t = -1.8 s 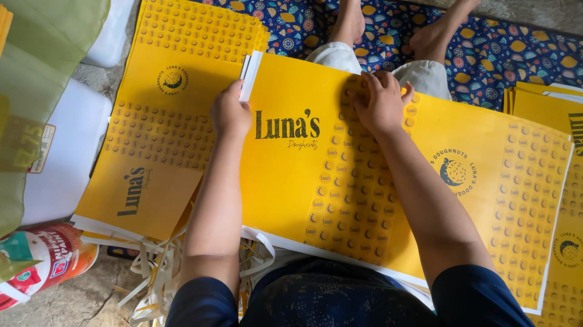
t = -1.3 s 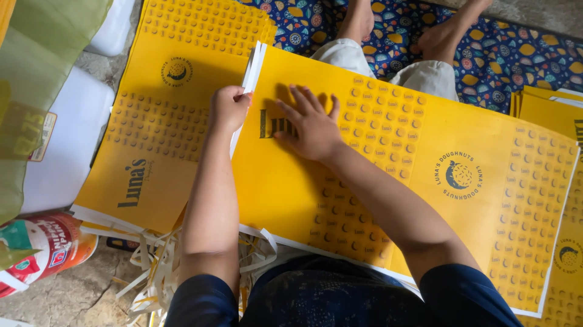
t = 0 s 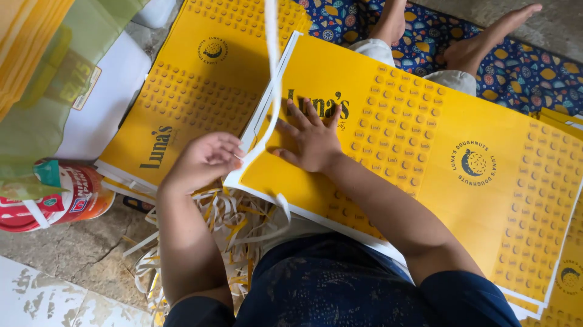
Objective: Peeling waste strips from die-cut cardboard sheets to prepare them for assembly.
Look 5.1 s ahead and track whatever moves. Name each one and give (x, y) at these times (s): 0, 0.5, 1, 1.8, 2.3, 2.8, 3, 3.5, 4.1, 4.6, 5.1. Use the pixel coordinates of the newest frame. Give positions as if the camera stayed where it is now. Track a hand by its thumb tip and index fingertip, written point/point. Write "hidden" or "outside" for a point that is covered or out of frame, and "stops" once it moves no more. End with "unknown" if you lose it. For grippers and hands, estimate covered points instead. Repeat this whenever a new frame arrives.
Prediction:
yellow Luna's die-cut cardboard sheet: (410, 173) (410, 173) (410, 173) (410, 173) (410, 173) (410, 173) (410, 173) (410, 173) (410, 173) (410, 173) (402, 150)
long white and yellow waste strip: (260, 147) (235, 172) (235, 175) (271, 180) (263, 171) (310, 176) (311, 162) (360, 199) (357, 183) (386, 191) (402, 191)
left hand: (238, 168)/(239, 150) (235, 187)/(226, 163) (237, 187)/(230, 168) (255, 230)/(263, 198) (326, 215)/(331, 198) (371, 225)/(368, 186) (355, 223)/(360, 191) (398, 261)/(405, 230) (393, 207)/(390, 193) (388, 253)/(405, 195) (365, 216)/(380, 176)
right hand: (272, 151)/(273, 120) (275, 170)/(278, 133) (276, 170)/(277, 132) (292, 160)/(291, 139) (354, 177)/(355, 145) (389, 171)/(395, 147) (401, 191)/(414, 156) (400, 188)/(413, 155) (388, 252)/(409, 223) (420, 228)/(418, 215) (421, 238)/(441, 207)

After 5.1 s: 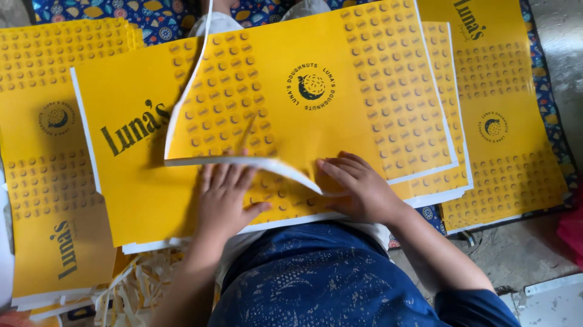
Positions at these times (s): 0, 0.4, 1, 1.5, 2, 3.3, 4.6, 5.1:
yellow Luna's die-cut cardboard sheet: (269, 123) (253, 119) (251, 116) (253, 104) stops
long white and yellow waste strip: (278, 168) (242, 213) (273, 179) (296, 204) (265, 207) (273, 176) (269, 174) (258, 183)
left hand: (271, 204)/(260, 161) (247, 195)/(235, 149) (312, 174)/(319, 165) (326, 204)/(325, 152) (327, 190)/(321, 147) (323, 179)/(315, 136) stops
right hand: (320, 199)/(317, 163) (330, 189)/(333, 180) (323, 185)/(323, 172) (382, 167)/(371, 162) (425, 125)/(436, 116) (431, 89)/(429, 102) (423, 30)/(426, 52) (423, 7)/(426, 16)

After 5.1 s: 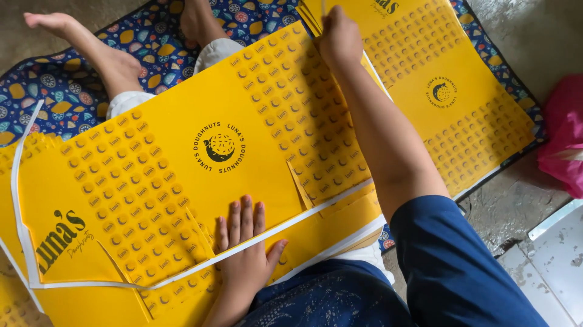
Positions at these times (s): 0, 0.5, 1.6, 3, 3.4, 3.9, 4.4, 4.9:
long white and yellow waste strip: (232, 251) (222, 249) (147, 314) (247, 245) (216, 249) (183, 241) (190, 249) outside
left hand: (285, 239)/(261, 203) (251, 245)/(231, 206) (146, 321)/(160, 258) (285, 253)/(282, 238) (202, 256)/(177, 257) (84, 261)/(87, 272) (118, 240)/(76, 263) (171, 283)/(124, 287)
right hand: (323, 19)/(330, 26) (232, 205)/(218, 168) (196, 288)/(197, 273) (273, 204)/(255, 203) (295, 144)/(283, 159) (263, 152)/(263, 153) (284, 181)/(283, 126) (229, 286)/(181, 250)

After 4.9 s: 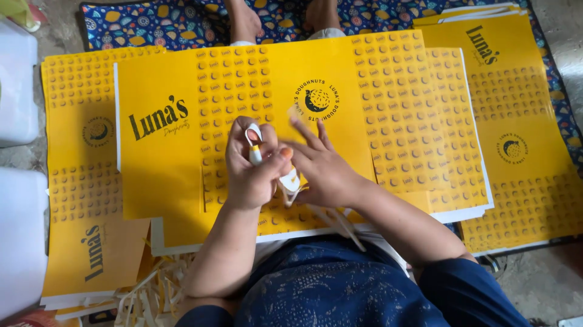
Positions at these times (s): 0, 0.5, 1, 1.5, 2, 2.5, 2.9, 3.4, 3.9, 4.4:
long white and yellow waste strip: (284, 179) (302, 168) (263, 161) (253, 155) (253, 170) (138, 290) outside outside hidden hidden
left hand: (285, 145)/(250, 133) (297, 149)/(296, 154) (217, 139)/(270, 139) (251, 136)/(234, 144) (241, 149)/(240, 150) (113, 290)/(105, 271) (189, 306)/(150, 310) (186, 311)/(155, 310) (151, 245)/(103, 234) (268, 181)/(246, 151)
right hand: (288, 201)/(280, 142) (291, 211)/(288, 221) (284, 206)/(273, 206) (285, 210)/(291, 130) (286, 190)/(285, 182) (171, 269)/(161, 253) (175, 306)/(156, 302) (164, 323)/(141, 315) (209, 215)/(195, 207) (356, 159)/(354, 126)

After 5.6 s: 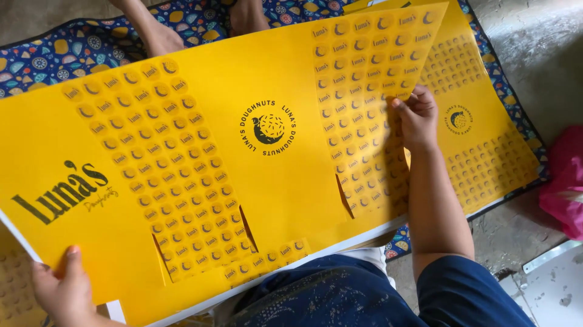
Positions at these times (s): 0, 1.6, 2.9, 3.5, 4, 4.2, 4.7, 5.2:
yellow Luna's die-cut cardboard sheet: (219, 162) (55, 179) (40, 227) (25, 237) stops
yellow Luna's die-cut cardboard sheet: (282, 256) (282, 256) (282, 256) (282, 256) (282, 256) (282, 256) (248, 183) (233, 183)
long white waste strip: hidden (87, 241) (87, 241) (87, 241) (87, 241) (87, 241) (87, 241) (54, 149)
left hand: (70, 248)/(53, 257) outside outside (9, 285)/outside (158, 192)/(112, 172) (160, 194)/(111, 169) (146, 166)/(93, 136) (80, 149)/(28, 143)
right hand: (395, 101)/(404, 88) (3, 4)/(18, 6) outside (155, 126)/(112, 86) (269, 145)/(259, 116) (247, 134)/(236, 102) (209, 119)/(202, 85) (217, 99)/(209, 79)

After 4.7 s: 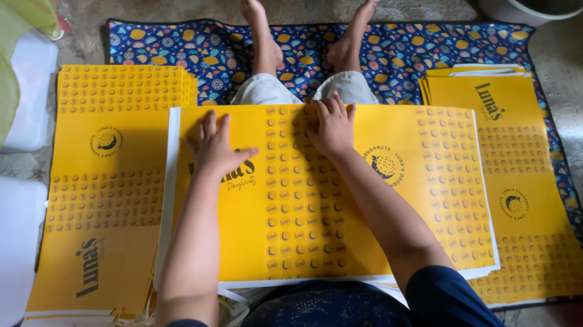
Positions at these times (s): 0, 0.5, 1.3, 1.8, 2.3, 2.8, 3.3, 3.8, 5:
yellow Luna's die-cut cardboard sheet: (335, 193) (338, 186) (338, 182) stops
long white waste strip: (169, 191) (181, 114) (170, 113) (176, 121) (165, 139) (164, 146) (159, 148) (163, 152) (188, 259)
left hand: (257, 150)/(225, 113) (205, 121)/(170, 104) (170, 117)/(166, 115) (172, 127)/(169, 126) (171, 135)/(160, 132) (181, 141)/(170, 132) (172, 136)/(170, 133) (175, 158)/(165, 167) (186, 325)/(179, 296)
right hand: (307, 130)/(314, 101) (321, 115)/(324, 98) (319, 117)/(317, 100) (181, 164)/(179, 132) (178, 163)/(181, 129) (186, 161)/(186, 121) (188, 160)/(185, 123) (194, 161)/(188, 129) (195, 263)/(189, 219)

